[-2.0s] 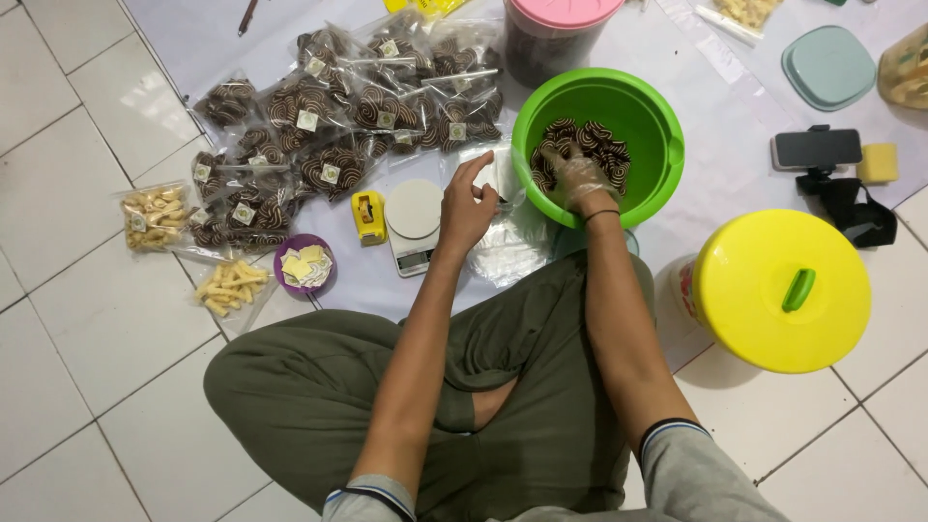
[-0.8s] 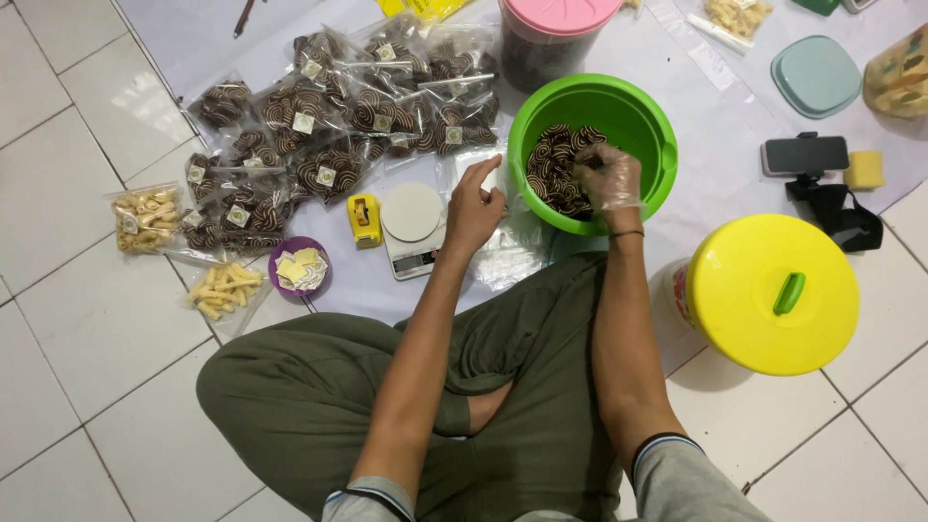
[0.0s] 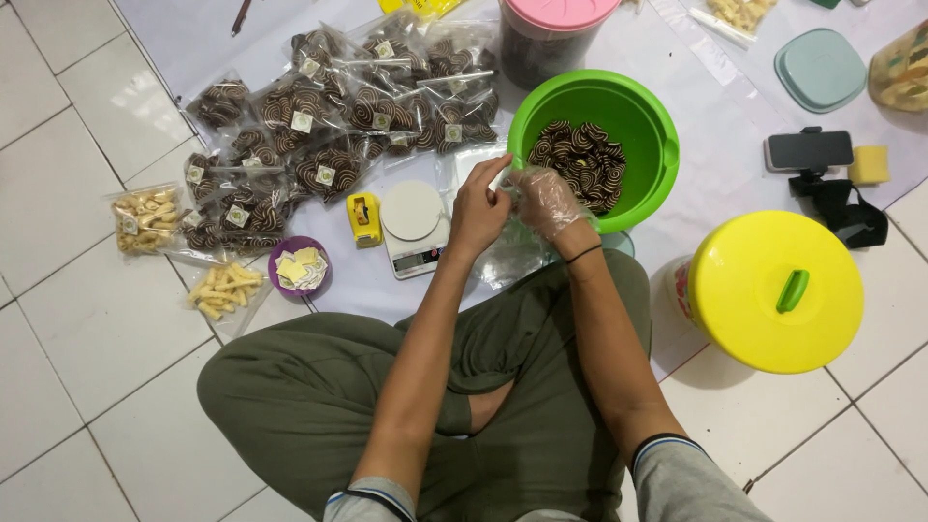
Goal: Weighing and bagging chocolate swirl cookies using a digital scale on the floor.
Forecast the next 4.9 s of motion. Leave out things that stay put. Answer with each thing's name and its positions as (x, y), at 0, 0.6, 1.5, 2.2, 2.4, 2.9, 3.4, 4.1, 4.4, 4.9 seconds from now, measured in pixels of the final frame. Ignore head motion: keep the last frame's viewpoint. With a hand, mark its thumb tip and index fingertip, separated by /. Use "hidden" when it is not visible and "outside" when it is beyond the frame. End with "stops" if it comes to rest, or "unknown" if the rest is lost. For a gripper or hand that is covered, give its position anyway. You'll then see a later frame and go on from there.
clear plastic bag of swirl cookies: (503, 212) (501, 209) (501, 209) (502, 206) (501, 206) (481, 196) (472, 200) (458, 213) (457, 211) (454, 204)
handful of chocolate swirl cookies: hidden hidden (575, 188) (514, 165) (505, 182) hidden hidden hidden hidden hidden
left hand: (500, 196)/(512, 157) (488, 195)/(491, 158) (492, 195)/(500, 161) (491, 188)/(499, 154) (491, 190)/(501, 157) (459, 187)/(479, 159) (429, 171)/(417, 156) (438, 194)/(448, 176) (449, 199)/(444, 181) (413, 191)/(409, 178)
right hand: (526, 197)/(511, 180) (577, 196)/(576, 176) (575, 194)/(577, 190) (517, 164)/(522, 153) (499, 186)/(503, 173) (513, 192)/(508, 193) (493, 159)/(489, 159) (504, 237)/(496, 211) (484, 204)/(468, 200) (498, 174)/(500, 176)

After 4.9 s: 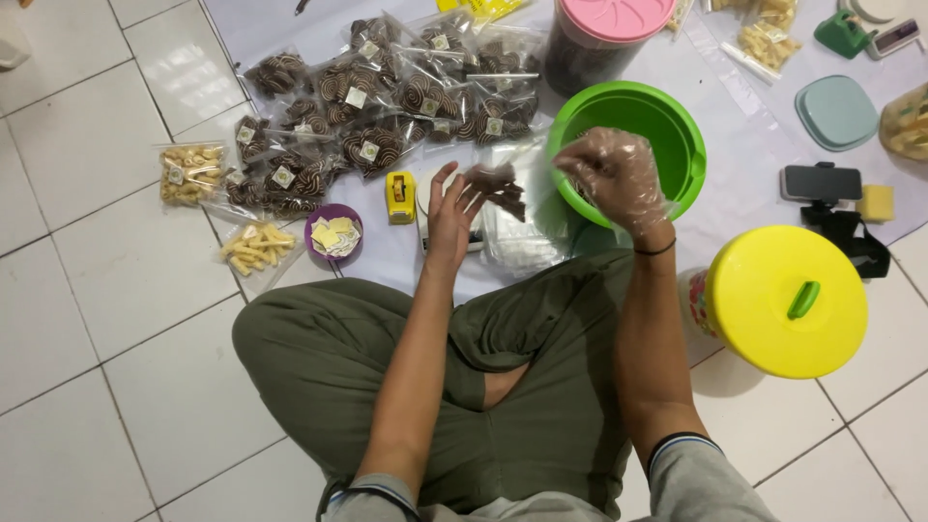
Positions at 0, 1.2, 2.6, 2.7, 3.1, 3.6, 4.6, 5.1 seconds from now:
clear plastic bag of swirl cookies: (500, 188) (520, 200) (525, 208) stops
handful of chocolate swirl cookies: hidden (582, 181) (541, 148) (529, 155) (531, 169) (525, 197) hidden hidden
left hand: (458, 176)/(454, 165) (519, 176)/(517, 169) (521, 199)/(519, 176) (517, 200)/(512, 173) (511, 196)/(511, 170) (506, 194)/(516, 166) (520, 191)/(535, 171) (521, 187)/(529, 179)
right hand: (554, 157)/(556, 160) (569, 199)/(580, 168) (540, 154)/(546, 143) (527, 161)/(534, 151) (526, 180)/(526, 168) (534, 206)/(525, 190) (564, 189)/(570, 148) (562, 199)/(570, 182)

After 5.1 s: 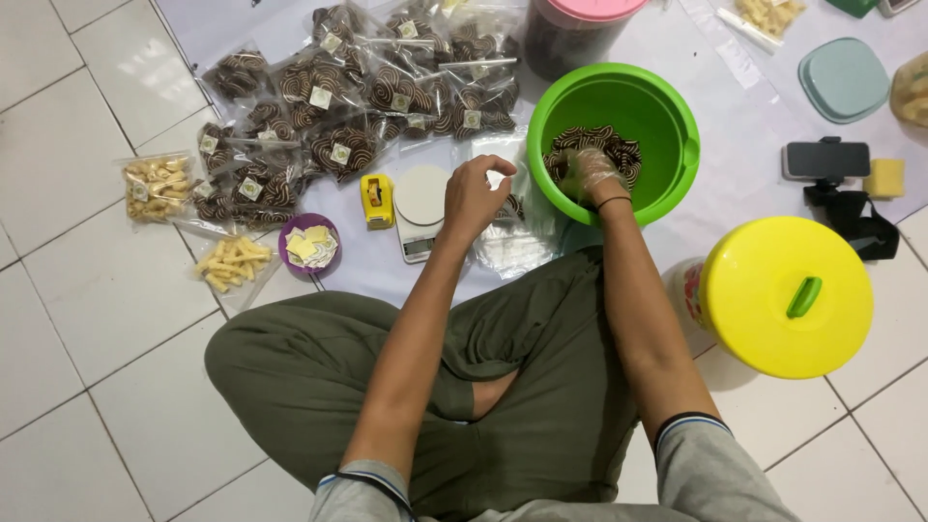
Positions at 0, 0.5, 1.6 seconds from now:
left hand: (505, 183)/(513, 174) (487, 192)/(512, 166) (487, 192)/(508, 161)
right hand: (555, 185)/(564, 166) (554, 178)/(554, 168) (574, 173)/(570, 164)

